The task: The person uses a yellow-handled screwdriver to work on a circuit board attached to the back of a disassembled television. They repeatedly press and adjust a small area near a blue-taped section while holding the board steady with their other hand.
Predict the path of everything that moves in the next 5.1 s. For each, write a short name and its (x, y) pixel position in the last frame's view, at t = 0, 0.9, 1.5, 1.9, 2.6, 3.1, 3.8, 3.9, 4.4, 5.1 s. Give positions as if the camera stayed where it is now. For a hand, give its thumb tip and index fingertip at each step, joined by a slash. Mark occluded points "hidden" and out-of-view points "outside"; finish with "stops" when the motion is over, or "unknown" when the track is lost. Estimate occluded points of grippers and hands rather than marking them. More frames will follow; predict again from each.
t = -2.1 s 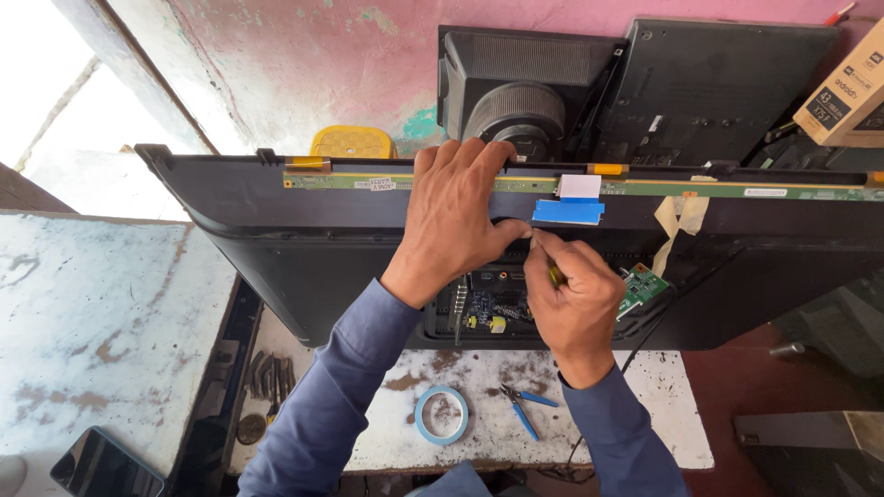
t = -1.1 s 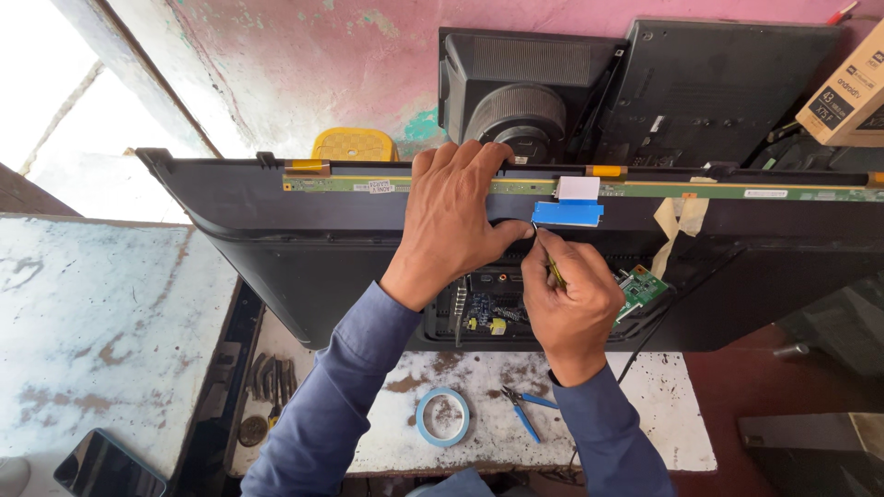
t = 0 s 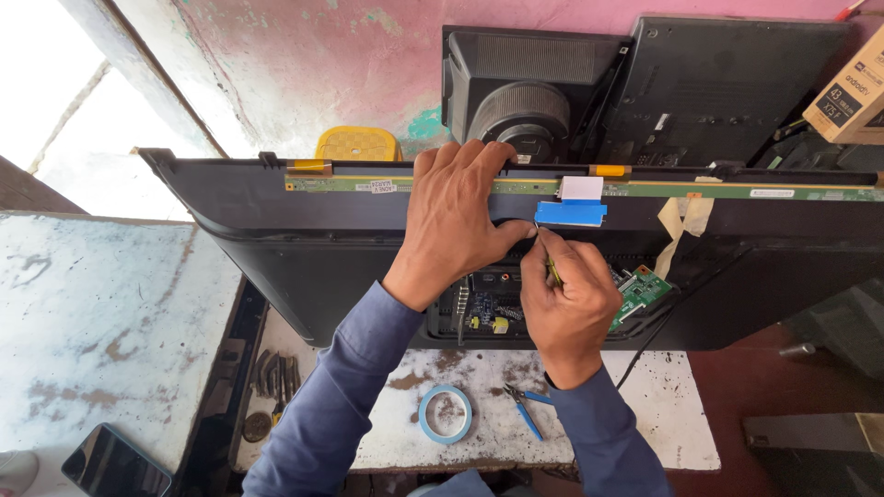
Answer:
yellow-handled screwdriver: (551, 271) (550, 271) (542, 271) (543, 277) (541, 272) (539, 277) (534, 270) (535, 269) (529, 271) (527, 270)
right hand: (539, 245)/(543, 227) (539, 243)/(544, 228) (534, 243)/(542, 226) (534, 246)/(540, 231) (534, 243)/(539, 225) (532, 246)/(538, 236) (530, 241)/(536, 227) (530, 239)/(534, 230) (530, 242)/(534, 239) (526, 238)/(529, 240)

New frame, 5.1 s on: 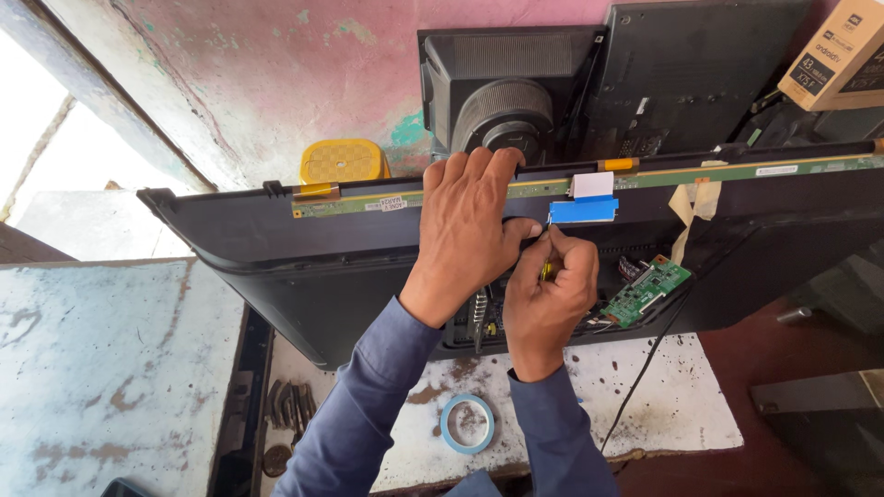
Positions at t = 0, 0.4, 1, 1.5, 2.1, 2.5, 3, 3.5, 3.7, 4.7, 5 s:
yellow-handled screwdriver: (547, 269) (569, 261) (566, 236) (559, 233) (561, 245) (568, 267) (557, 271) (552, 274) stops
right hand: (542, 238)/(546, 239) (557, 240)/(571, 242) (553, 213)/(559, 212) (550, 220)/(557, 224) (563, 250)/(567, 232) (549, 243)/(550, 227) stops

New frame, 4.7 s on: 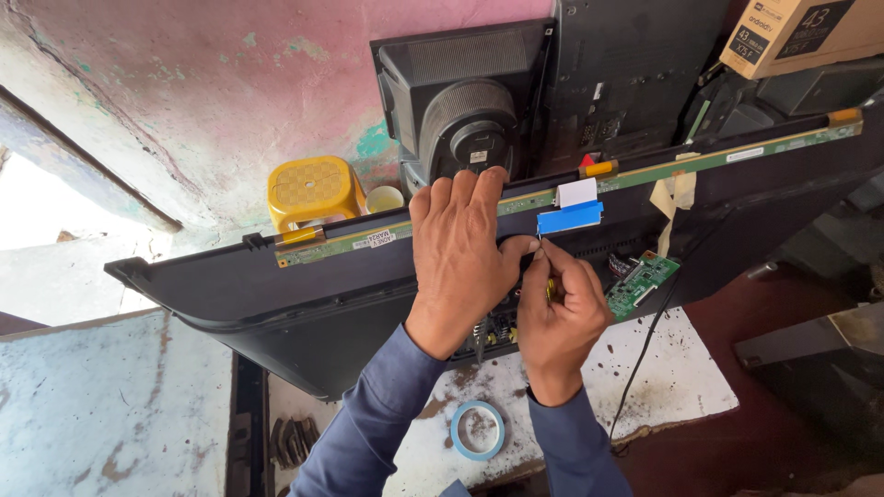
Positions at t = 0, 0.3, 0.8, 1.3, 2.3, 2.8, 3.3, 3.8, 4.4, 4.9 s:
yellow-handled screwdriver: (550, 287) (551, 288) (548, 285) (535, 280) (583, 262) (564, 244) (582, 257) (565, 235) (592, 244) (606, 250)
left hand: (531, 240)/(503, 176) (531, 242)/(504, 177) (530, 241)/(503, 175) (526, 239)/(503, 178) (526, 239)/(502, 175) (520, 241)/(500, 173) (522, 242)/(500, 174) (520, 242)/(500, 173) (527, 242)/(505, 172) (548, 241)/(528, 198)
right hand: (543, 254)/(544, 240) (544, 252)/(544, 239) (545, 251)/(547, 237) (528, 251)/(535, 255) (553, 238)/(562, 229) (543, 231)/(550, 232) (560, 236)/(565, 231) (543, 232)/(551, 237) (569, 231)/(574, 238) (521, 227)/(520, 252)

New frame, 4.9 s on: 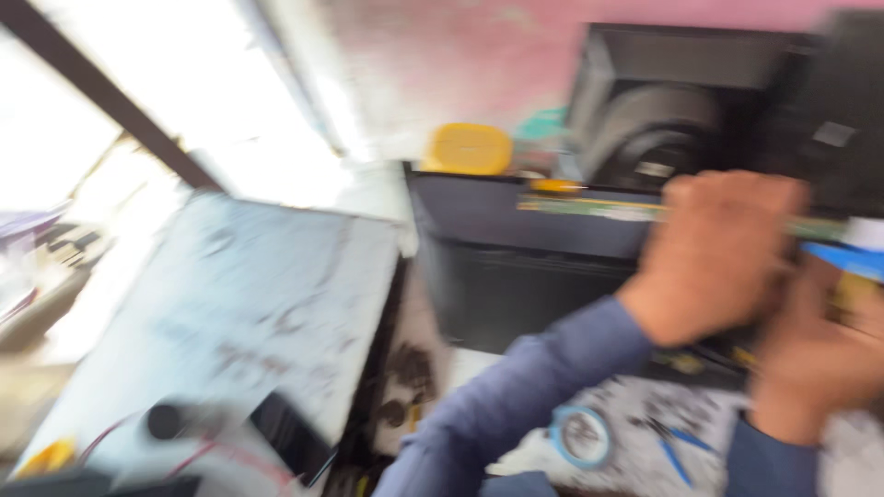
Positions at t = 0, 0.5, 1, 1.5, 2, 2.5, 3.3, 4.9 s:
yellow-handled screwdriver: (851, 293) (830, 292) (808, 292) (827, 284) (817, 283) (827, 282) (815, 282) hidden
right hand: (737, 240)/(722, 268) (699, 225)/(693, 248) (779, 262)/(764, 282) (794, 261)/(786, 275) (771, 260)/(788, 263) (795, 260)/(781, 279) (777, 267)/(803, 250) unknown

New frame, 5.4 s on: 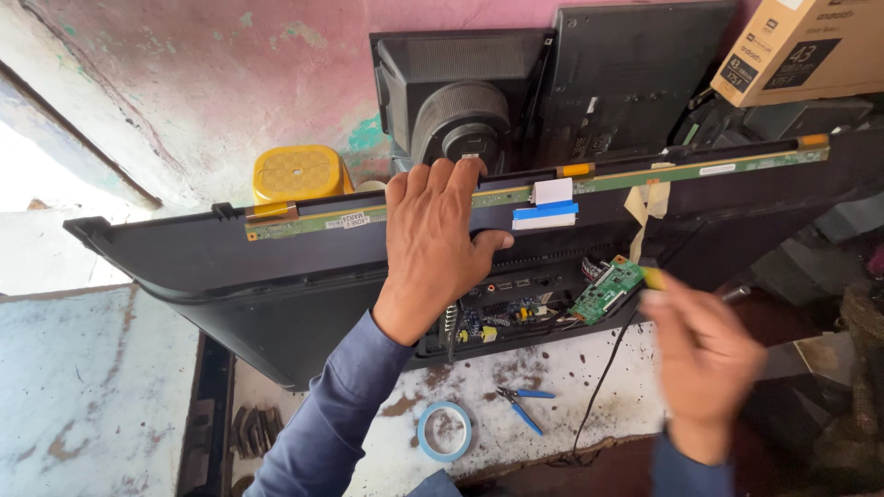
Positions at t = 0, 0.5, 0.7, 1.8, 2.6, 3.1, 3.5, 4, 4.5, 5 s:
yellow-handled screwdriver: (653, 279) (523, 236) (522, 236) (518, 235) (518, 237) (520, 238) (539, 273) (538, 271) (540, 273) (528, 275)
right hand: (661, 308)/(667, 287) (526, 245)/(529, 225) (525, 247)/(529, 225) (521, 245)/(518, 230) (520, 247)/(521, 229) (519, 243)/(521, 228) (521, 244)/(521, 234) (528, 247)/(529, 230) (529, 243)/(529, 226) (519, 244)/(519, 226)

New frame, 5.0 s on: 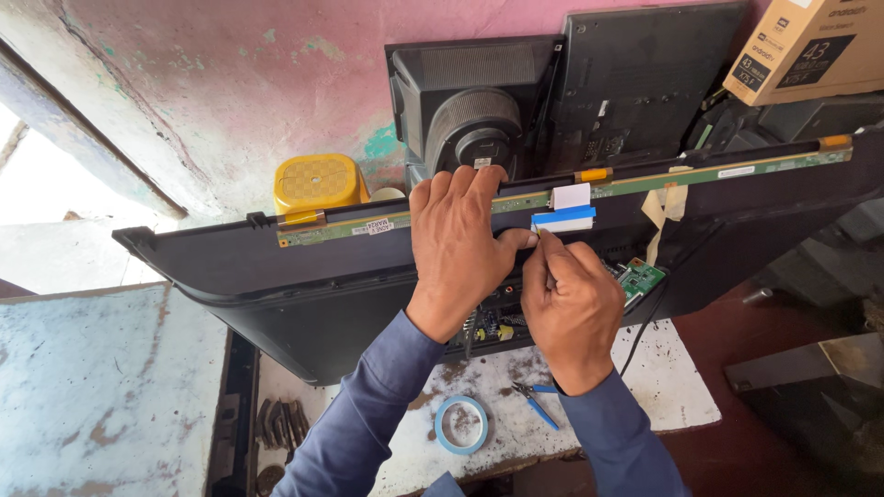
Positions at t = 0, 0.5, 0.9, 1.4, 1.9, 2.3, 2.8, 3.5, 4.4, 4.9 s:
yellow-handled screwdriver: (548, 276) (558, 280) (542, 240) stops

